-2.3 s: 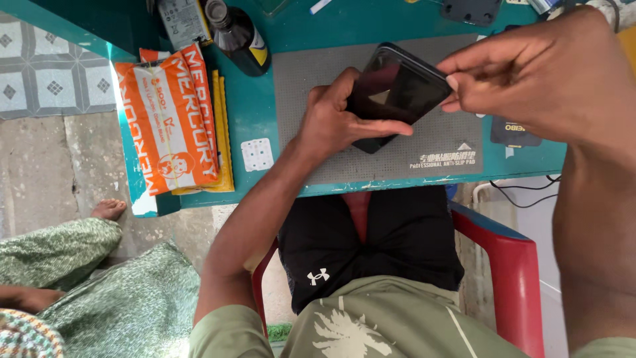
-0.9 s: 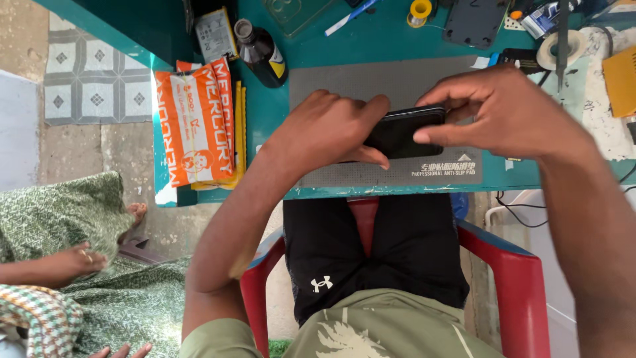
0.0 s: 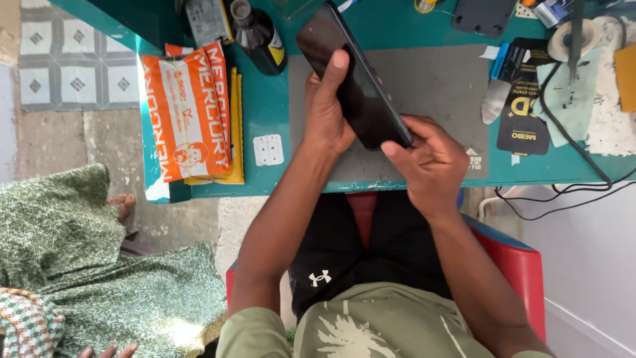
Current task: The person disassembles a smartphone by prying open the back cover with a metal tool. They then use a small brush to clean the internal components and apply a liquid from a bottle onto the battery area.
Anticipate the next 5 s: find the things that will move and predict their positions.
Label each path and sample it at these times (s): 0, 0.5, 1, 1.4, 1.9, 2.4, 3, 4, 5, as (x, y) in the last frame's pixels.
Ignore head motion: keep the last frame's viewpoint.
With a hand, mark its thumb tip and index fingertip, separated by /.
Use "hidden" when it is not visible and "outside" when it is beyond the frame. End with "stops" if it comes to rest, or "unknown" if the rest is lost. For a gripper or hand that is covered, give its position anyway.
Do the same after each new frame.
black smartphone: (354, 80) (352, 88) (361, 92) (361, 93) (369, 98) (373, 103) (382, 107) (389, 116) (381, 308)
left hand: (339, 55)/(358, 58) (354, 69)/(359, 63) (371, 81)/(369, 75) (376, 84)/(372, 82) (387, 91)/(380, 81) (390, 93)/(385, 87) (401, 101)/(399, 84) (412, 116)/(409, 92) (402, 317)/(398, 295)
right hand: (391, 149)/(400, 123) (407, 145)/(409, 131) (406, 145)/(408, 131) (404, 134)/(408, 125) (405, 125)/(414, 113) (406, 111)/(410, 99) (412, 76)/(414, 59) (427, 73)/(431, 69) (413, 292)/(412, 280)

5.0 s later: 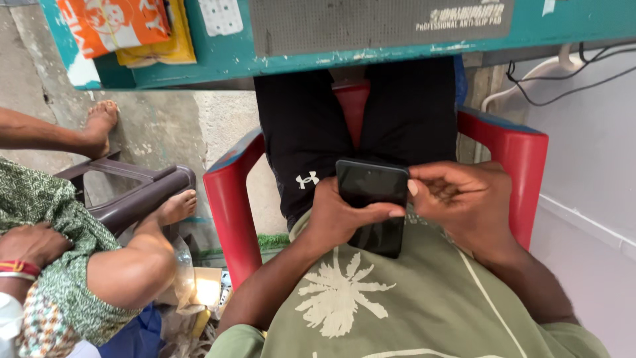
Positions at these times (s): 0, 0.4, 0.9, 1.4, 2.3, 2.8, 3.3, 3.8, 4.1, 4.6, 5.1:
black smartphone: (374, 204) (376, 220) (384, 231) (387, 228) (370, 207) (383, 221) (386, 216) (396, 215) (397, 184) (402, 177) (405, 185)
left hand: (397, 211)/(394, 189) (403, 236)/(397, 212) (406, 257)/(395, 232) (405, 254)/(388, 232) (396, 225)/(392, 201) (413, 246)/(407, 212) (417, 245)/(404, 211) (419, 246)/(391, 217) (417, 198)/(401, 161) (362, 193)/(372, 170) (369, 192)/(371, 175)
right hand: (411, 182)/(411, 170) (419, 206)/(420, 194) (435, 224)/(426, 206) (444, 228)/(432, 215) (411, 200)/(418, 182) (433, 211)/(438, 197) (454, 209)/(452, 192) (470, 223)/(457, 196) (442, 187)/(434, 151) (458, 146)/(445, 139) (443, 172)/(431, 153)

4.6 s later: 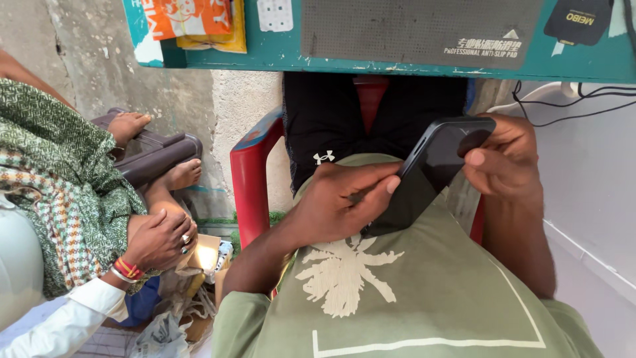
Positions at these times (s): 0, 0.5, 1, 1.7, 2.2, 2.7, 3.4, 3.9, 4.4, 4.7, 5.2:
black smartphone: (425, 174) (429, 182) (425, 192) (403, 180) (399, 176) (415, 98) (328, 86) (330, 93) (322, 81) (328, 61) (346, 63)
left hand: (392, 185)/(403, 165) (401, 185)/(405, 169) (406, 182)/(418, 156) (376, 151)/(384, 134) (371, 151)/(384, 130) (322, 173)/(364, 109) (314, 112)/(340, 85) (361, 125)/(358, 93) (346, 114)/(342, 75) (355, 91)/(351, 70) (376, 94)/(373, 66)
right hand: (478, 152)/(466, 144) (463, 174)/(453, 155) (457, 191)/(455, 175) (435, 171)/(434, 160) (430, 159)/(419, 131) (461, 118)/(459, 85) (405, 176)/(404, 135) (414, 148)/(413, 127) (409, 153)/(408, 126) (416, 153)/(417, 119) (427, 158)/(426, 125)

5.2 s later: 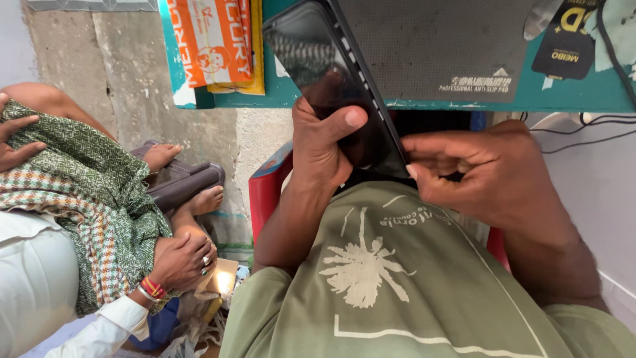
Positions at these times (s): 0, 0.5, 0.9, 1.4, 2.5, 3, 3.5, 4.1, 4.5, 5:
black smartphone: (338, 92) (337, 83) (344, 70) (351, 68) (343, 62) (350, 59) (339, 66) (423, 140) (423, 126) (416, 106)
black phone back frame: hidden hidden hidden hidden hidden hidden hidden (421, 134) (424, 121) (417, 102)
left hand: (363, 115)/(361, 93) (357, 105)/(350, 70) (354, 78)/(347, 52) (354, 77)/(351, 42) (354, 70)/(345, 35) (345, 60)/(350, 38) (367, 78)/(357, 54) (433, 157)/(450, 149) (387, 138)/(410, 83) (423, 124)/(364, 60)
right hand: (414, 168)/(410, 140) (409, 164)/(398, 138) (420, 150)/(410, 120) (430, 147)/(420, 122) (426, 132)/(416, 114) (414, 136)/(415, 112) (413, 147)/(457, 88) (494, 140)/(429, 118) (484, 120)/(418, 112) (474, 130)/(431, 96)

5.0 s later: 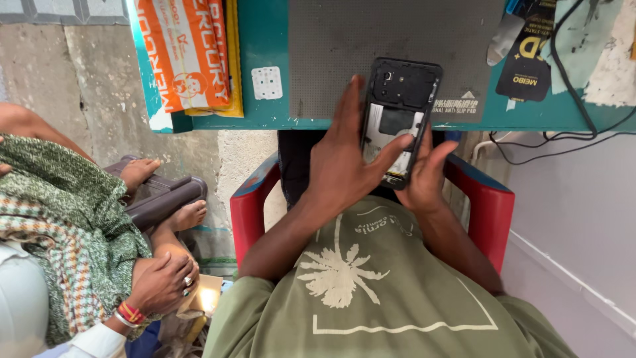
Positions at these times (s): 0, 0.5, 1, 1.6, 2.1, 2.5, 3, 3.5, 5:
black smartphone: (399, 123) (394, 117) (432, 118) (457, 135) (463, 149) (445, 136) (368, 103) (348, 103) (392, 75)
black phone back frame: (399, 119) (392, 111) (354, 28) outside hidden hidden hidden hidden hidden
left hand: (405, 144)/(349, 80) (413, 134)/(356, 67) (323, 21)/outside outside unknown
right hand: (454, 148)/(413, 112) (445, 150)/(409, 103) (489, 151)/(436, 97) (521, 168)/(465, 111) (525, 185)/(469, 129) (514, 142)/(443, 114) (431, 60)/(393, 86) (442, 103)/(418, 94) (415, 110)/(423, 36)

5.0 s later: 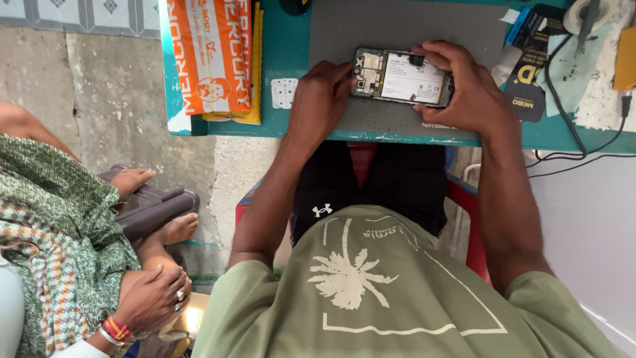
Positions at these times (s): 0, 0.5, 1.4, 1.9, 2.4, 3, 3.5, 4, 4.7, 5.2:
black smartphone: (400, 78) (405, 77) (395, 71) (389, 68) (383, 69) (386, 70) (384, 71) (382, 73) (383, 75) (379, 72)
left hand: (353, 81)/(351, 62) (355, 82)/(362, 67) (367, 91)/(366, 70) (362, 89)/(362, 63) (361, 88)/(361, 63) (361, 90)/(360, 66) (360, 91)/(359, 66) (361, 91)/(360, 68) (361, 92)/(360, 73) (346, 93)/(350, 76)
right hand: (419, 113)/(430, 43) (418, 109)/(414, 60) (399, 98)/(407, 66) (380, 55)/(384, 49) (380, 56)/(387, 55) (381, 61)/(384, 62) (381, 63)/(385, 63) (383, 63)/(387, 61) (379, 69)/(383, 62) (362, 60)/(370, 53)

